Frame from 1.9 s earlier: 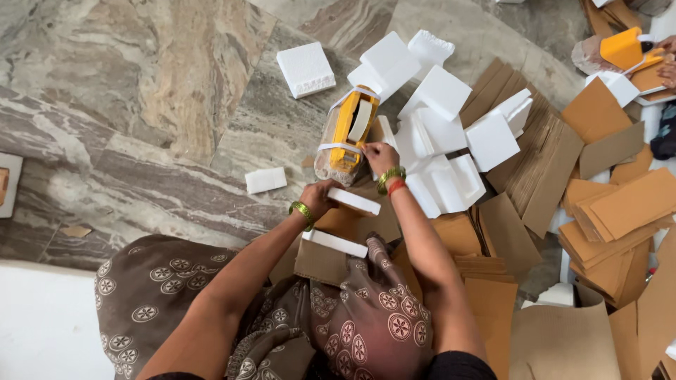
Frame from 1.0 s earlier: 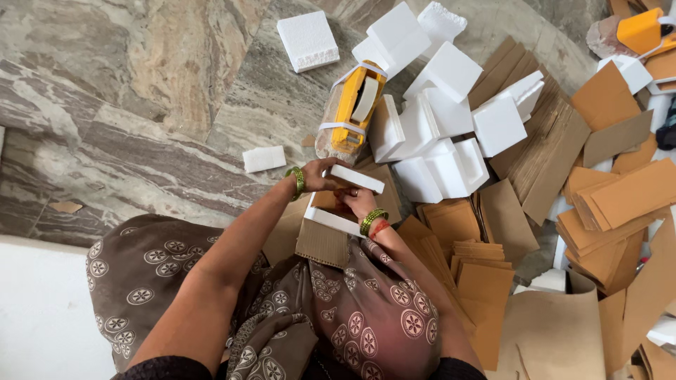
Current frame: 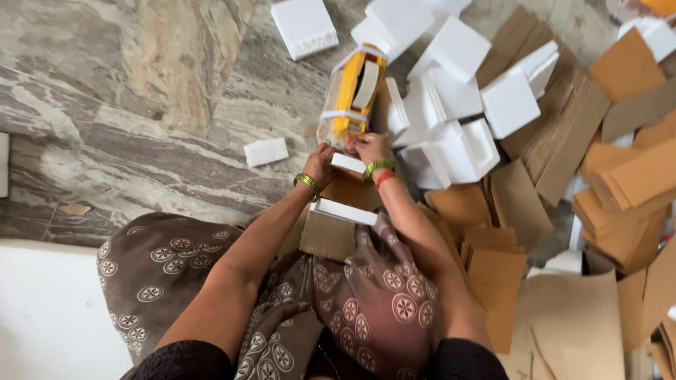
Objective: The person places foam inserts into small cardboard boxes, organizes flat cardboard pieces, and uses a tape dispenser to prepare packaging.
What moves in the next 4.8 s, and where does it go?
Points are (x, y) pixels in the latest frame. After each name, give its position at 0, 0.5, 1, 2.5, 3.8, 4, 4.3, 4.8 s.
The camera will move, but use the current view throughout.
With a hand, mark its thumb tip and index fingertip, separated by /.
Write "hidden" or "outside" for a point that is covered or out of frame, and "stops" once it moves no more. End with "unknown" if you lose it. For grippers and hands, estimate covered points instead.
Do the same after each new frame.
U-shaped foam insert with cardboard lining: (344, 191) (348, 191) (347, 203) (327, 193) stops
left hand: (343, 175)/(339, 157) (342, 176)/(340, 152) (313, 179)/(297, 164) (323, 172)/(341, 160) (325, 178)/(342, 163) (323, 176)/(341, 161) (324, 174)/(343, 161) (328, 178)/(332, 164)
right hand: (352, 141)/(350, 143) (345, 154)/(346, 154) (356, 185)/(366, 168) (365, 115)/(366, 120) (374, 154)/(366, 152) (362, 135)/(353, 138) (355, 136)/(350, 136) (345, 158)/(344, 162)

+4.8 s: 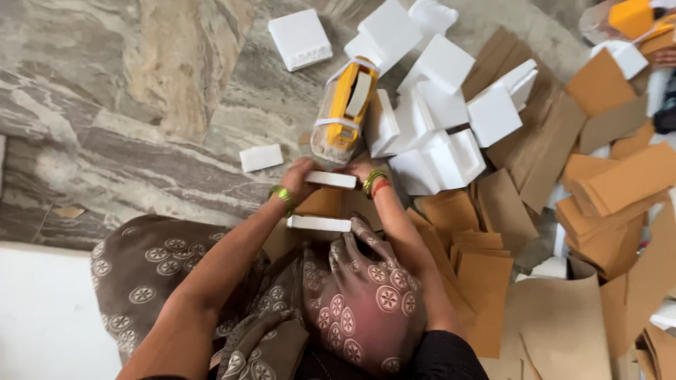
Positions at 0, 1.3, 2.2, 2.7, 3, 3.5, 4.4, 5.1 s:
U-shaped foam insert with cardboard lining: (322, 202) (340, 199) (340, 201) (340, 202) (337, 205) (329, 201) (317, 203) (320, 203)
left hand: (319, 188)/(322, 174) (333, 186)/(342, 165) (336, 185)/(335, 171) (333, 188)/(329, 162) (330, 190)/(328, 172) (315, 189)/(309, 165) (303, 185)/(306, 168) (310, 185)/(315, 169)
right hand: (336, 170)/(335, 174) (335, 193)/(337, 188) (345, 147)/(343, 151) (329, 168)/(336, 164) (329, 172)/(337, 166) (330, 191)/(340, 179) (337, 193)/(356, 164) (329, 182)/(336, 165)

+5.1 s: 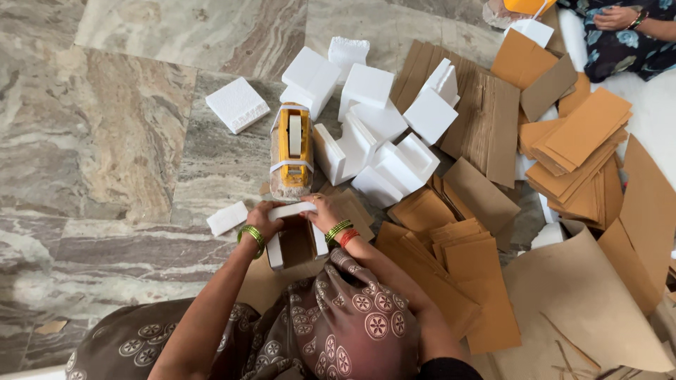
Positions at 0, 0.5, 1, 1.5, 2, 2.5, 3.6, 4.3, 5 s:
U-shaped foam insert with cardboard lining: (296, 234) (297, 237) (305, 231) (303, 225) (312, 215) (316, 219) (309, 227) (306, 236) hidden
left hand: (280, 221)/(281, 204) (285, 226)/(292, 209) (296, 217)/(301, 197) (294, 212)/(298, 196) (298, 204)/(299, 190) (300, 209)/(301, 194) (297, 216)/(295, 201) (288, 223)/(292, 202) (216, 247)/(185, 228)
right hand: (299, 213)/(302, 194) (307, 171)/(307, 169) (307, 172)/(306, 174) (310, 224)/(307, 224) (315, 225)/(312, 220) (316, 220)/(316, 218) (304, 176)/(303, 180) (313, 200)/(314, 201) (410, 194)/(410, 188)

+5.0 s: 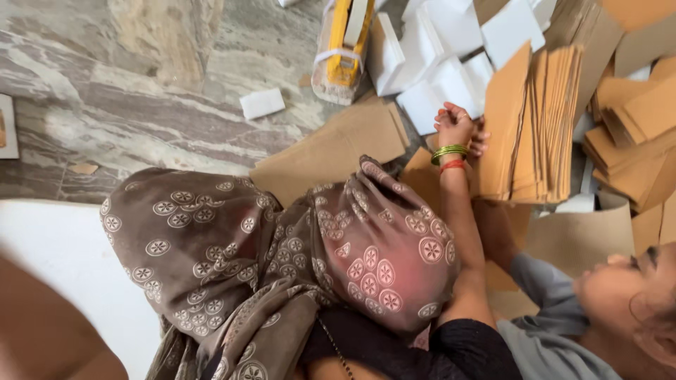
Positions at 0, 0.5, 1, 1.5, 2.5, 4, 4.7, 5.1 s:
white U-shaped foam insert: (435, 95) (435, 95) (435, 95) (435, 95) (479, 53) (318, 103) (314, 104) (314, 99)
white U-shaped foam insert: (477, 76) (477, 76) (477, 76) (477, 76) (528, 34) (477, 106) stops
stack of brown cardboard strips: (333, 153) (333, 153) (327, 144) (317, 118) (310, 106) (282, 114) stops
brown cardboard strip: (333, 155) (333, 155) (327, 146) (318, 123) (312, 108) (291, 107) (289, 103) (282, 101)
left hand: (214, 125)/(180, 97) (276, 172)/(252, 148) (284, 174)/(244, 148) (258, 121)/(213, 98) (251, 126)/(231, 104) (260, 120)/(235, 100) (269, 117)/(246, 89) (257, 101)/(247, 79)
right hand: (438, 108)/(440, 101) (411, 118)/(423, 103) (374, 125)/(403, 94) (395, 152)/(414, 140) (477, 75)/(502, 60) (308, 109)/(322, 110) (306, 108)/(318, 107) (299, 107)/(314, 107)

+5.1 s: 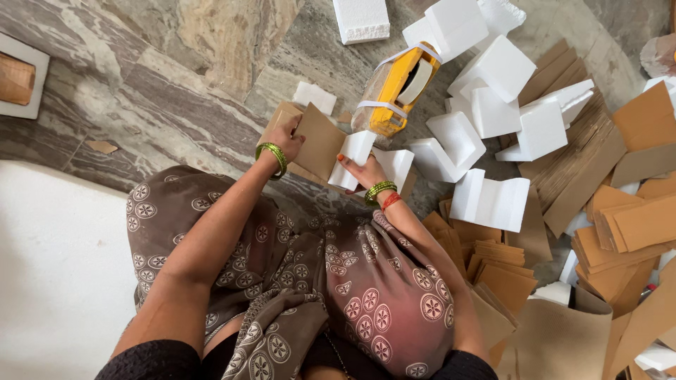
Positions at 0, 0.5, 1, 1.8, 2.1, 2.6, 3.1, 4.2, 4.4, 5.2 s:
white U-shaped foam insert: (373, 166) (370, 164) (369, 166) (359, 163) (355, 170) (355, 174) (350, 170) (351, 174) (354, 174) (357, 164)
brown cardboard strip: (325, 146) (322, 146) (327, 149) (388, 182) (389, 188) (383, 191) (380, 188) (340, 204) (344, 204) (345, 190)
left hand: (302, 137)/(299, 114) (289, 136)/(288, 113) (313, 147)/(314, 124) (341, 159)/(334, 122) (340, 167)/(335, 132) (340, 168)/(333, 134) (334, 163)/(329, 129) (322, 205)/(367, 151) (317, 205)/(366, 156) (319, 195)/(364, 150)
right hand: (342, 158)/(350, 159) (341, 153)/(347, 155) (333, 160)/(345, 157) (421, 252)/(435, 232) (432, 351)/(458, 331) (399, 210)/(407, 207) (383, 186)/(394, 176) (365, 156)/(354, 134) (383, 151)/(389, 131) (363, 148)/(375, 130)

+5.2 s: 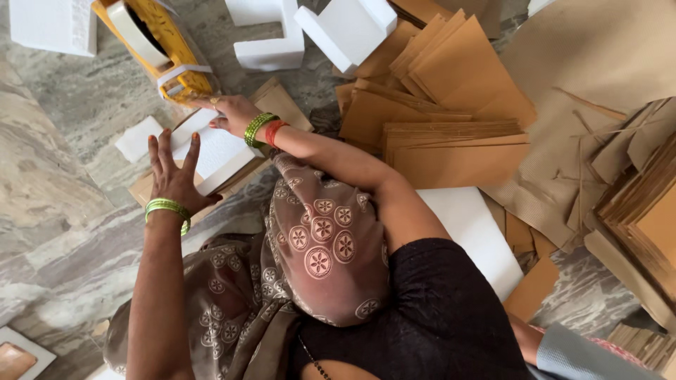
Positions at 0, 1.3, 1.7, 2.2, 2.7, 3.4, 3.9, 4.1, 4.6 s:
white U-shaped foam insert: (209, 150) (202, 152) (203, 152) (204, 152) (202, 149) (198, 154) (203, 156) (206, 154) (194, 167)
stack of orange cardboard pieces: (454, 153) (454, 153) (454, 153) (465, 202) (455, 218) (385, 141) (348, 172) stops
orange cardboard sheet: hidden hidden hidden hidden hidden hidden (390, 124) (345, 62) (198, 105)
left hand: (222, 203)/(197, 133) (207, 208)/(178, 139) (208, 209)/(179, 141) (208, 208)/(180, 139) (206, 206)/(178, 138) (207, 205)/(178, 139) (215, 203)/(185, 137) (220, 203)/(190, 136) (223, 203)/(197, 142)
right hand: (211, 123)/(196, 100) (429, 183)/(436, 134) (425, 184)/(423, 141) (424, 187)/(423, 140) (426, 198)/(431, 163) (384, 116)/(390, 99) (392, 138)/(384, 120) (360, 83)/(357, 67) (206, 91)/(202, 74)

